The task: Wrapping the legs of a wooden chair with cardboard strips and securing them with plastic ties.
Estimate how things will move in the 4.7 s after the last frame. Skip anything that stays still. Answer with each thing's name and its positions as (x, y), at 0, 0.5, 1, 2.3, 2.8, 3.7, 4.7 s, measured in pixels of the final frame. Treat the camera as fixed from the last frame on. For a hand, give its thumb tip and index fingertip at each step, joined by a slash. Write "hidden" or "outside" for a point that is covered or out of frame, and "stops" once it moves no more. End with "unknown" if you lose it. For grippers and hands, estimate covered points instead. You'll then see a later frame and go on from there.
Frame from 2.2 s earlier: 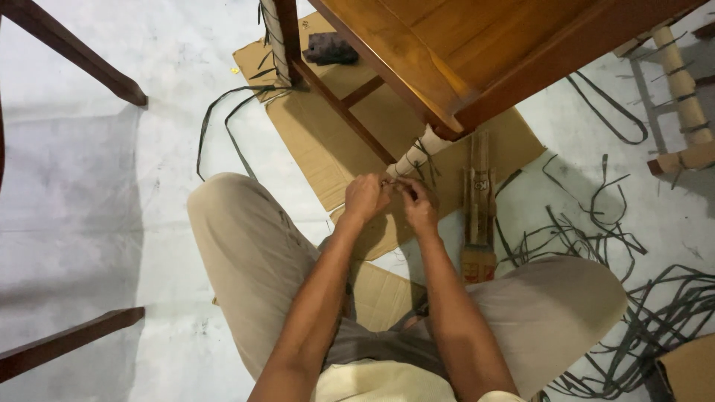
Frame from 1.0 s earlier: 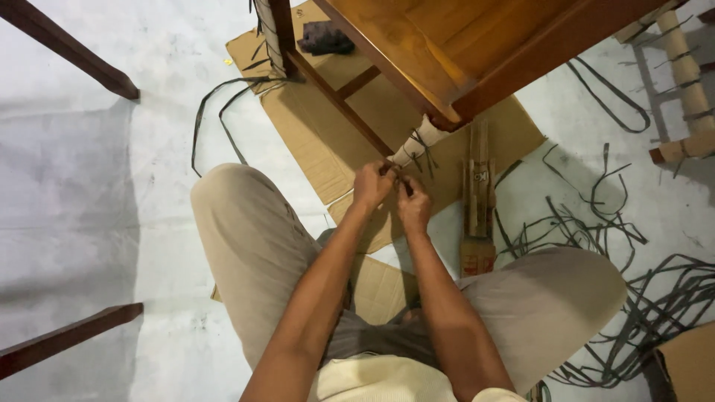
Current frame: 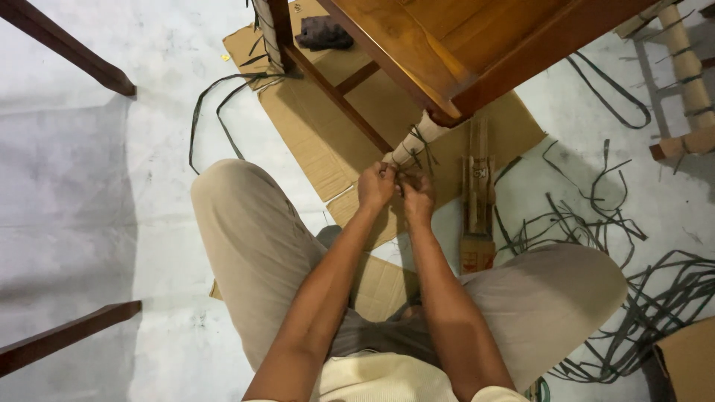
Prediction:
short dark plastic tie: (397, 175) (396, 176) (390, 177) (397, 178) (398, 187) (395, 208) (407, 248)
left hand: (392, 165)/(391, 168) (394, 166)/(390, 170) (384, 166)/(385, 172) (387, 161)/(387, 164) (392, 172)/(392, 170) (395, 189)/(390, 186) (404, 242)/(404, 241)
right hand: (401, 175)/(403, 171) (401, 178)/(402, 172) (396, 179)/(393, 174) (402, 188)/(406, 189) (397, 188)/(402, 194) (396, 212)/(396, 213) (407, 249)/(407, 252)

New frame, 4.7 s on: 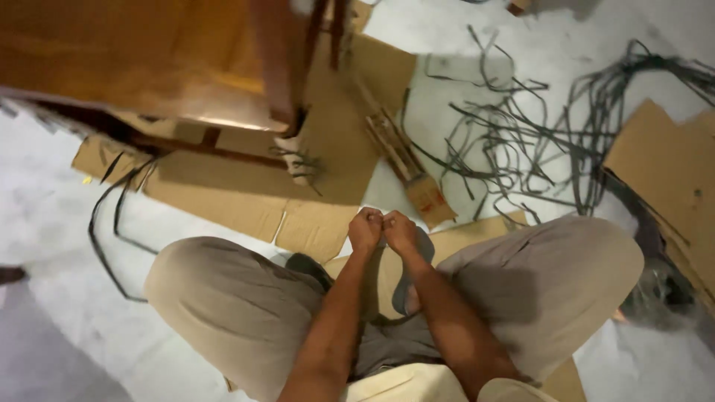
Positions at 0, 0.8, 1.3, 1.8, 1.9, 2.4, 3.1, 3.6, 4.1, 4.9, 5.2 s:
short dark plastic tie: (382, 220) (487, 206) (486, 195) (486, 192) (489, 190) (492, 188) (492, 188) (492, 188) hidden hidden hidden
dark plastic tie: hidden hidden hidden hidden hidden hidden (474, 161) (411, 190) (403, 189) (369, 203) (376, 203)
left hand: (377, 215)/(377, 214) (420, 222)/(420, 224) (404, 223)/(401, 223) (410, 221)/(407, 224) (409, 221)/(406, 224) (411, 222)/(407, 223) (414, 220)/(409, 223) (400, 179)/(410, 183) (398, 188)/(401, 186) (365, 212)/(366, 212) (361, 210)/(364, 213)
right hand: (384, 219)/(386, 220) (454, 217)/(457, 214) (459, 211)/(471, 204) (487, 200)/(489, 190) (494, 196)/(496, 184) (494, 201)/(496, 178) (467, 186)/(471, 162) (414, 206)/(413, 197) (414, 191)/(414, 187) (369, 168)/(370, 169) (386, 161)/(385, 161)

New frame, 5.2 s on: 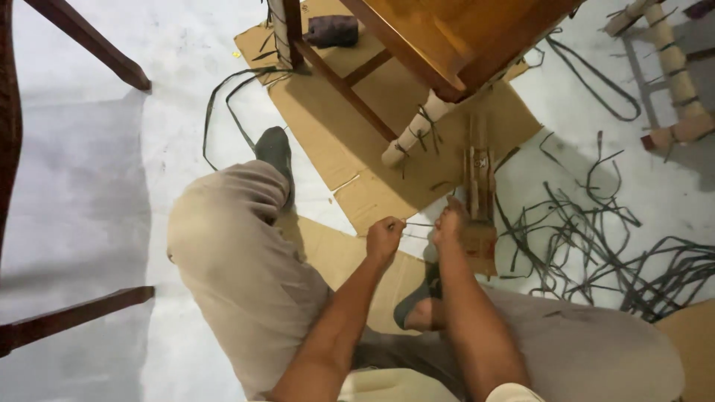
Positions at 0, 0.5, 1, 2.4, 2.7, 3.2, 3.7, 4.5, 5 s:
dark plastic tie: (418, 224) (407, 203) (398, 149) (402, 163) (404, 163) stops
left hand: (404, 220)/(403, 225) (373, 188)/(371, 195) (372, 147)/(373, 134) (389, 165)/(388, 167) (392, 169)/(392, 171) (391, 173)/(393, 174) (390, 171)/(391, 173) (404, 175)/(404, 176) (403, 171)/(403, 172)
right hand: (449, 198)/(448, 198) (465, 177)/(459, 179) (451, 147)/(446, 150) (397, 177)/(398, 177) (389, 189)/(392, 179) (388, 190)/(388, 182) (390, 191)/(390, 186) (427, 171)/(425, 167) (434, 175)/(429, 174)

